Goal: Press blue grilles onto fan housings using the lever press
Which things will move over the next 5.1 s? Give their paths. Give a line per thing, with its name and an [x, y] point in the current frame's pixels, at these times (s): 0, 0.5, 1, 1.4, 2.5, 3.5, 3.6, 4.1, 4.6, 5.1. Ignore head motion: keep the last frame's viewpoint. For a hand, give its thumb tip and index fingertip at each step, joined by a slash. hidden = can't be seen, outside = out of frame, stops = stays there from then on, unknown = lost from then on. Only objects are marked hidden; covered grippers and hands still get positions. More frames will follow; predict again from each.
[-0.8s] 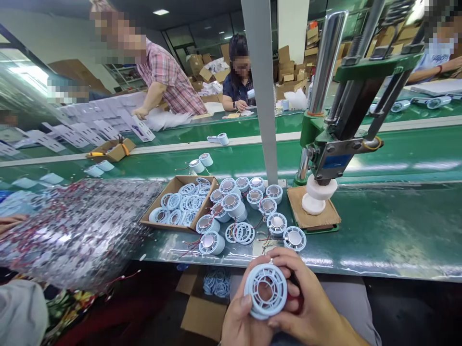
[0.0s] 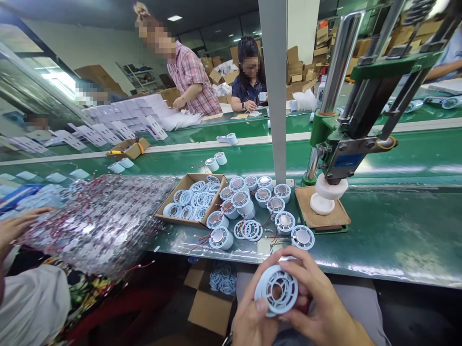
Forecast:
round blue grille: [279, 289] [280, 298] [281, 286] [278, 280] [278, 277] [278, 276] [276, 278] [271, 282] [269, 266] [255, 227]
round blue grille: [276, 292] [277, 303] [280, 288] [277, 281] [276, 279] [274, 282] [272, 284] [266, 286] [259, 285] [248, 283]
round blue grille: hidden [273, 317] [277, 297] [275, 288] [275, 287] [271, 292] [269, 294] [262, 295] [257, 294] [247, 293]
left hand: [265, 299]/[277, 258] [264, 306]/[275, 266] [267, 286]/[277, 258] [265, 281]/[274, 257] [269, 274]/[276, 254] [262, 277]/[272, 256] [261, 278]/[271, 257] [260, 280]/[267, 262] [248, 272]/[258, 259] [239, 273]/[250, 259]
right hand: [279, 309]/[277, 270] [274, 333]/[280, 267] [290, 319]/[293, 275] [290, 305]/[291, 264] [299, 279]/[292, 250] [280, 291]/[277, 253] [278, 293]/[275, 255] [274, 293]/[268, 261] [268, 275]/[264, 243] [260, 235]/[255, 228]

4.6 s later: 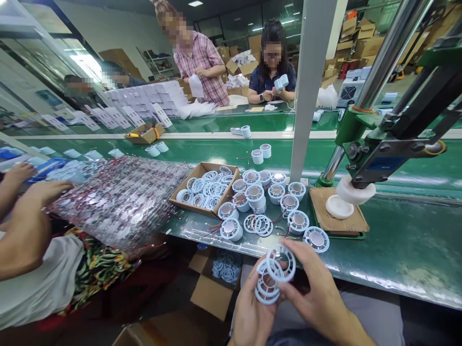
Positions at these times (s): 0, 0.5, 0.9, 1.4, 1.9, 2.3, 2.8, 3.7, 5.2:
round blue grille: [281, 263] [266, 222] stops
round blue grille: [269, 281] [258, 276] [281, 274] [282, 276] [282, 275] [267, 269] [267, 220] stops
round blue grille: [267, 289] [256, 286] [277, 285] [280, 286] [280, 287] [263, 280] [257, 274] [284, 282] [299, 293]
left hand: [259, 266]/[269, 255] [249, 266]/[261, 253] [266, 264]/[278, 249] [266, 263]/[282, 247] [270, 265]/[279, 248] [253, 262]/[264, 248] [244, 256]/[263, 243] [268, 263]/[288, 245] [302, 314]/[297, 269]
right hand: [281, 272]/[280, 240] [272, 231]/[267, 223] [287, 292]/[280, 249] [290, 297]/[282, 254] [290, 299]/[281, 253] [271, 279]/[273, 248] [276, 237]/[273, 219] [286, 303]/[285, 256] [306, 281]/[297, 249]

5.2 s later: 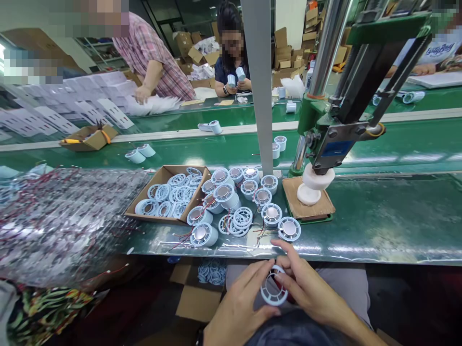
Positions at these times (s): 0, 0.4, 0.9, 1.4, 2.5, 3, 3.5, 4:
round blue grille: [274, 285] [249, 264] [294, 243] [289, 243] [287, 240] [296, 193] [307, 180] [310, 183]
blue fan housing with wires: [289, 229] [294, 235] [302, 246] [296, 243] [291, 244] [300, 197] [311, 186] [312, 192]
left hand: [278, 306]/[272, 262] [257, 274]/[243, 249] [301, 259]/[294, 233] [296, 253]/[289, 232] [295, 250]/[283, 227] [309, 204]/[304, 184] [323, 196]/[318, 175] [323, 211]/[305, 180]
right hand: [281, 271]/[270, 242] [293, 242]/[281, 234] [304, 246]/[316, 222] [302, 247]/[321, 226] [304, 254]/[293, 228] unknown

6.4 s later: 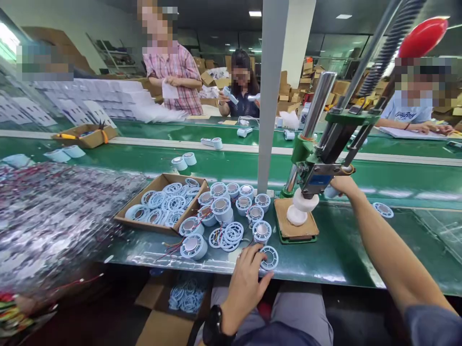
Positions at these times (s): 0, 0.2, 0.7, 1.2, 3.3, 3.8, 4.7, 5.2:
round blue grille: [233, 233] [233, 233] [233, 233] [233, 233] [233, 233] [233, 233] [272, 256] [272, 263]
round blue grille: [268, 258] [268, 258] [271, 262] [279, 265] [306, 202] [304, 212] [369, 228] [369, 228]
blue fan housing with wires: [332, 190] [332, 220] [350, 241] [280, 269] [303, 211] [303, 216] [365, 230] [365, 230]
blue fan housing with wires: hidden [322, 205] [322, 205] [322, 205] [322, 205] [322, 205] [320, 206] [306, 266]
left hand: [265, 269]/[267, 262] [265, 269]/[268, 258] [269, 275]/[272, 254] [279, 275]/[279, 244] [265, 233]/[271, 222] [235, 238]/[236, 235] [275, 262]/[269, 247] [275, 267]/[272, 249]
right hand: [322, 183]/[324, 180] [319, 204]/[318, 198] [343, 246]/[346, 229] [286, 271]/[296, 249] [414, 111]/[453, 59] [300, 210]/[323, 194] [314, 203]/[318, 193] [306, 275]/[302, 247]

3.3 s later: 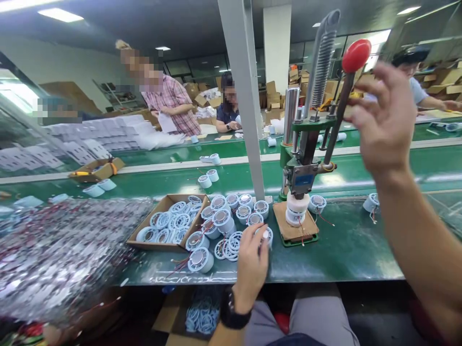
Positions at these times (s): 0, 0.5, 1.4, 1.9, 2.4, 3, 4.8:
press lever with red knob: [356, 56] [356, 56] [356, 56] [356, 56] [356, 56] hidden outside
round blue grille: [235, 242] [235, 242] [276, 260] [275, 266] [281, 265] [281, 265] [296, 203]
round blue grille: [297, 203] [299, 212] [366, 220] stops
blue fan housing with wires: [296, 211] [298, 216] [363, 223] stops
blue fan housing with wires: [317, 204] [317, 204] [316, 205] [306, 265] [282, 268] [281, 268] [296, 210]
left hand: [262, 238]/[268, 226] [237, 246]/[238, 244] [279, 266]/[271, 251] [278, 270]/[273, 253] [275, 277]/[282, 245] [274, 275]/[282, 245] [304, 220]/[293, 196]
right hand: [360, 113]/[377, 69] [294, 211]/[314, 193] [310, 202]/[313, 192] [309, 274]/[301, 247] [284, 276]/[288, 247] [284, 274]/[293, 245] outside/[434, 104]

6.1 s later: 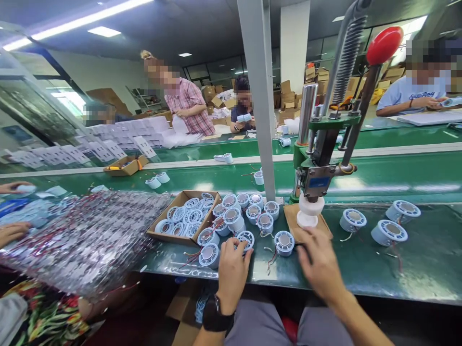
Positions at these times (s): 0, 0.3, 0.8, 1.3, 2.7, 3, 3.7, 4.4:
press lever with red knob: [384, 46] [384, 46] [384, 46] [384, 46] [423, 300] [413, 33] [382, 48] [382, 48]
round blue grille: [245, 241] [268, 264] [278, 258] [288, 262] [309, 209] [308, 212] [322, 211] hidden
round blue grille: hidden [241, 247] [241, 247] [241, 247] [241, 247] [241, 247] [241, 249] [277, 259]
blue fan housing with wires: [284, 243] [297, 266] [303, 265] [290, 264] [307, 216] [306, 218] [321, 214] hidden
left hand: [248, 248]/[250, 244] [259, 271]/[269, 265] [281, 265]/[276, 242] [285, 276]/[283, 243] [315, 225]/[305, 199] [303, 244]/[303, 222] [243, 256]/[240, 252] [278, 267]/[275, 263]
right hand: [303, 242]/[297, 227] [293, 271]/[288, 271] [302, 275]/[303, 251] [293, 276]/[298, 242] [402, 281]/[373, 267] [413, 61]/[374, 47] [314, 213]/[324, 196] unknown

